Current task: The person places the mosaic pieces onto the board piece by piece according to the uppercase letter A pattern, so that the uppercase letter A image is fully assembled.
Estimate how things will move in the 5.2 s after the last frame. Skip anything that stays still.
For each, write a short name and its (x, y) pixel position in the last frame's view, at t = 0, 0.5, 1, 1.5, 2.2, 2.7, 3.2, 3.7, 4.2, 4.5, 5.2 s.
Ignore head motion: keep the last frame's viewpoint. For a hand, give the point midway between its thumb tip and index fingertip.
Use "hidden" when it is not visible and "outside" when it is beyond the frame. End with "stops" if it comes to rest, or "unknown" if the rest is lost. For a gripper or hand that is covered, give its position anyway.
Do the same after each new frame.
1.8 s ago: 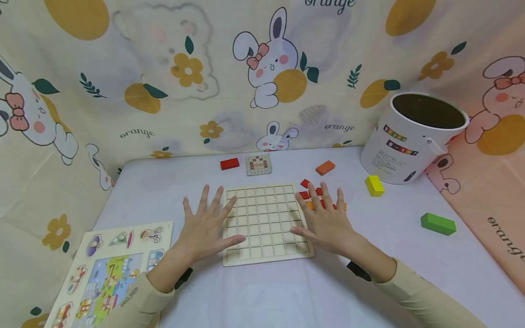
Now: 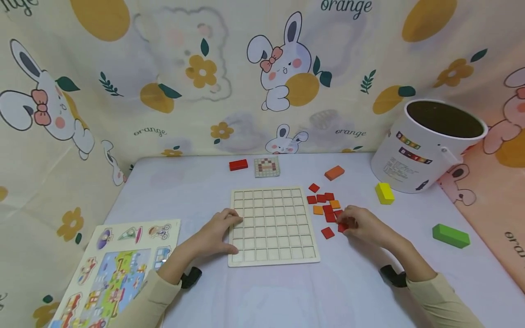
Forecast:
red square mosaic tile: (342, 227) (342, 227) (341, 231) (314, 208) (268, 191) stops
red square mosaic tile: (327, 233) (327, 233) (327, 233) (327, 233) (327, 233) (327, 233) (327, 233) (327, 232) (323, 229) (288, 207) (259, 203)
left hand: (247, 235) (249, 218) stops
right hand: (343, 227) (343, 227) (342, 230) (317, 205) (274, 189) (272, 192) (312, 221) (328, 233) (323, 227) (292, 205) (264, 201)

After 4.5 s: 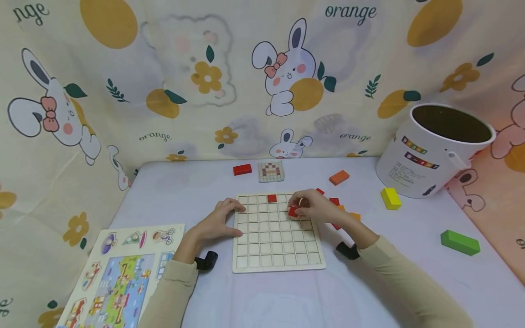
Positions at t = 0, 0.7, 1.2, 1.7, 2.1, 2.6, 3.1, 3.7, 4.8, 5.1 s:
red square mosaic tile: (293, 212) (264, 207) stops
red square mosaic tile: (335, 201) (335, 201) (335, 201) (335, 201) (335, 201) (335, 201) (335, 203) (319, 196) (283, 206) (283, 206)
right hand: (297, 210) (268, 206) (272, 199) (269, 225) (296, 211) (342, 201) (339, 203) (320, 197) (298, 197) (318, 191)

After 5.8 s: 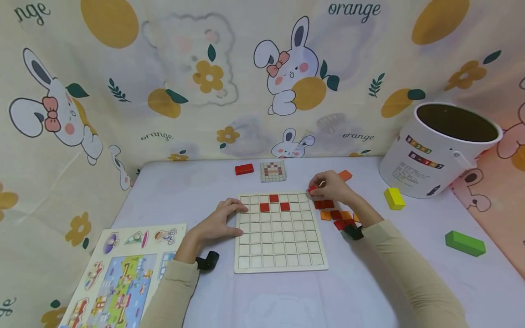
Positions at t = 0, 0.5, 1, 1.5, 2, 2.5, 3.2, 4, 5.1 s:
red square mosaic tile: (313, 189) (259, 213) (254, 217) stops
red square mosaic tile: (349, 222) (349, 222) (349, 222) (349, 222) (349, 222) (350, 224) (346, 219) (258, 225) (256, 227)
right hand: (314, 191) (263, 209) (258, 215) (267, 209) (335, 212) (353, 221) (346, 221) (263, 222) (264, 225)

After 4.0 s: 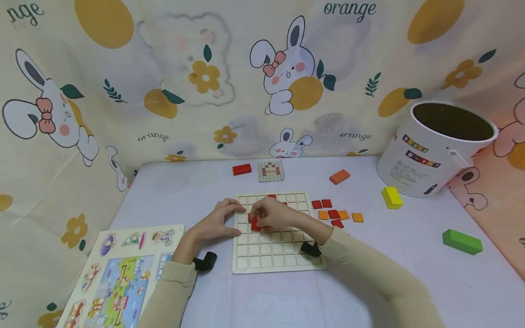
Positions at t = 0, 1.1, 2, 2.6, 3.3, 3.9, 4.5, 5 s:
red square mosaic tile: (337, 223) (337, 223) (337, 226) (338, 227) (316, 224) (255, 236) stops
right hand: (260, 223) (262, 225) (295, 225) (338, 224) (317, 224) (260, 233) (259, 244) (257, 264)

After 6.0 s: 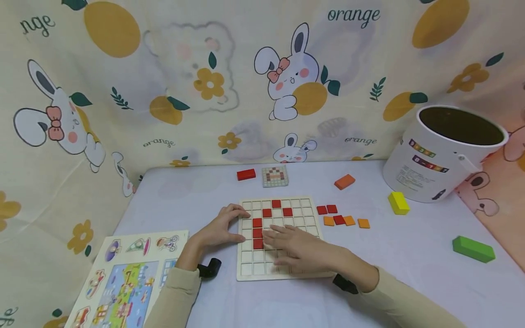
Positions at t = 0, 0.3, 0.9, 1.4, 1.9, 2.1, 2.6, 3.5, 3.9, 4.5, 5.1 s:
red square mosaic tile: (339, 220) (339, 219) (339, 219) (334, 217) (301, 220) stops
red square mosaic tile: (331, 209) (331, 209) (331, 209) (331, 209) (331, 209) (331, 209) (331, 209) (331, 209) (331, 209) (324, 212) (302, 231)
right hand: (275, 250) (321, 220) (340, 219) (335, 218) (305, 216) (304, 216) (306, 226) (312, 222) (335, 204) (327, 213) (308, 227)

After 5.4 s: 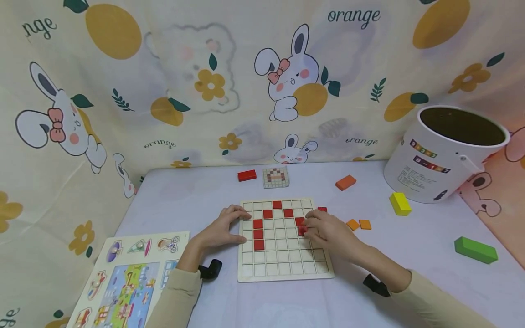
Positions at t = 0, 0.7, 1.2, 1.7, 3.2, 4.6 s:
red square mosaic tile: (322, 210) (322, 210) (322, 210) (321, 211) (304, 242) (304, 243)
right hand: (309, 233) (303, 252) (324, 213) (325, 206) (309, 241) (366, 220)

